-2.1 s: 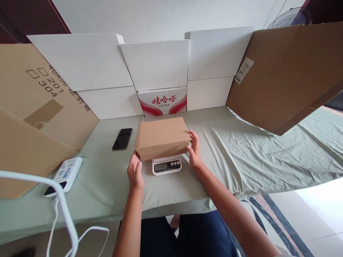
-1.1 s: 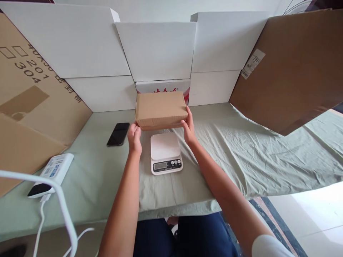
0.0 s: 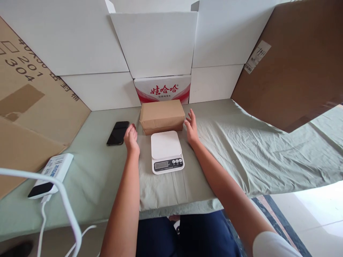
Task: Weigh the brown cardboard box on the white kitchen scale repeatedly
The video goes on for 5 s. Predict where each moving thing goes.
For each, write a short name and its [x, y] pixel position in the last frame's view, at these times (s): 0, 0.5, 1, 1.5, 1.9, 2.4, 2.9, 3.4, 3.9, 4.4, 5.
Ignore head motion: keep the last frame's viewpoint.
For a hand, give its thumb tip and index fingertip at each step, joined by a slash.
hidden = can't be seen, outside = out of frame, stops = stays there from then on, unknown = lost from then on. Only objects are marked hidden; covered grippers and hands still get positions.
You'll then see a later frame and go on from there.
small brown cardboard box: [162, 116] [163, 117] [164, 114] [165, 125] [164, 132] stops
left hand: [132, 127]/[133, 123] [141, 128]/[142, 123] [144, 128]/[144, 122] [141, 154]/[137, 138] [140, 161]/[136, 147] [140, 162]/[135, 147] [126, 161]/[118, 147] [130, 159]/[125, 146] [138, 160]/[133, 145] [140, 160]/[136, 144] [141, 160]/[136, 144]
right hand: [185, 120]/[190, 109] [181, 122]/[184, 110] [180, 120]/[186, 107] [188, 142]/[195, 122] [189, 147]/[194, 127] [189, 145]/[193, 126] [200, 140]/[209, 124] [196, 140]/[200, 125] [193, 142]/[194, 125] [192, 142]/[194, 125] unknown

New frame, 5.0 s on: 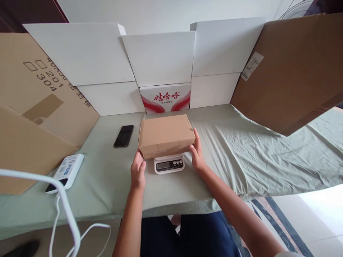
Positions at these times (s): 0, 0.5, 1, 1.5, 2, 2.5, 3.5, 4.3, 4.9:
small brown cardboard box: [166, 136] [166, 136] [168, 133] [165, 115] [166, 120] [166, 120] [161, 117] [166, 137] [166, 137]
left hand: [144, 160]/[140, 146] [145, 160]/[141, 146] [144, 157]/[141, 142] [148, 129]/[149, 122] [150, 130]/[150, 125] [137, 130]/[136, 124] [139, 136]/[140, 127] [141, 158]/[140, 146] [134, 158]/[130, 144]

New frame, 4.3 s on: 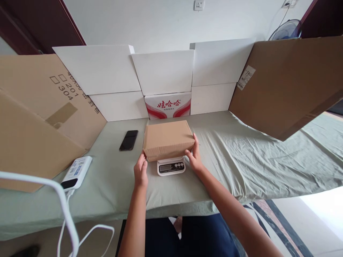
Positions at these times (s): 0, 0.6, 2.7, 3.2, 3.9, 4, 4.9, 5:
small brown cardboard box: [168, 141] [168, 141] [168, 123] [167, 126] stops
left hand: [145, 160]/[144, 149] [139, 160]/[136, 147] unknown
right hand: [186, 150]/[192, 134] [196, 144]/[204, 131] [182, 129]/[187, 118] [181, 128]/[185, 119] [184, 129]/[187, 121] [183, 130]/[186, 121] [182, 134]/[189, 120] [183, 138]/[190, 123]

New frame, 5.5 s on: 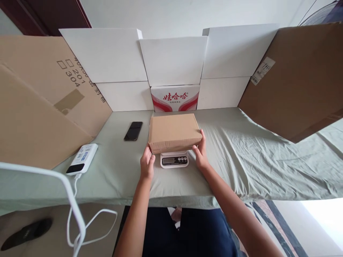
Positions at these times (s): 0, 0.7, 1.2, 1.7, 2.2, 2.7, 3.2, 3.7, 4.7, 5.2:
small brown cardboard box: [175, 133] [174, 133] [174, 134] [173, 135] [174, 136] [174, 134] [174, 134] [171, 110] [172, 120] [172, 120]
left hand: [153, 155]/[151, 141] [154, 154]/[152, 140] [154, 153]/[152, 139] [152, 154]/[149, 138] [153, 154]/[150, 139] [155, 153]/[153, 140] [155, 152]/[153, 140] [155, 131]/[153, 123] [158, 136]/[157, 124] [155, 136]/[151, 123]
right hand: [193, 145]/[201, 130] [192, 144]/[200, 129] [192, 146]/[200, 130] [194, 147]/[203, 129] [196, 146]/[202, 129] [195, 145]/[200, 129] [194, 144]/[199, 129] [193, 124]/[196, 110] [188, 123]/[191, 114] [190, 124]/[193, 115]

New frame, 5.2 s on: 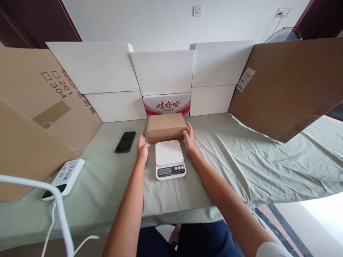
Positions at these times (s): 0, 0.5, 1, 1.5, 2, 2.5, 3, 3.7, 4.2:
small brown cardboard box: [166, 128] [166, 128] [166, 128] [166, 127] [166, 127] [166, 127] [166, 127] [166, 123] [170, 142]
left hand: [149, 145]/[144, 132] [150, 146]/[146, 132] [152, 146]/[148, 132] [152, 146]/[149, 132] [152, 146]/[149, 132] [152, 146]/[149, 132] [152, 146]/[150, 132] [150, 145]/[145, 131] [150, 172]/[143, 155]
right hand: [184, 130]/[187, 122] [184, 130]/[186, 122] [183, 130]/[185, 122] [183, 131]/[185, 122] [183, 131]/[184, 123] [183, 131]/[185, 123] [183, 131]/[184, 123] [183, 132]/[187, 120] [191, 155]/[198, 138]

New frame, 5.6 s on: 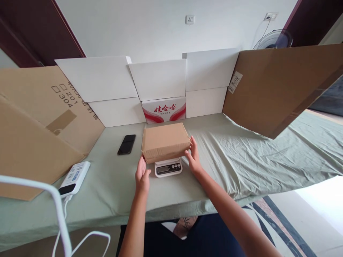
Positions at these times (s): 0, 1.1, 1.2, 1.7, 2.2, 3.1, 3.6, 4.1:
small brown cardboard box: [166, 143] [165, 142] [165, 142] [165, 143] [165, 142] [161, 122] [162, 129] [163, 129]
left hand: [150, 169]/[142, 154] [150, 170]/[143, 155] [150, 170]/[143, 155] [150, 169]/[142, 155] [150, 169]/[143, 155] [147, 145]/[144, 133] [150, 146]/[148, 135] [145, 145]/[141, 135]
right hand: [186, 151]/[191, 137] [185, 150]/[188, 137] [185, 151]/[188, 137] [185, 150]/[188, 137] [185, 151]/[189, 137] [178, 130]/[182, 118] [176, 132]/[179, 123] [180, 131]/[184, 123]

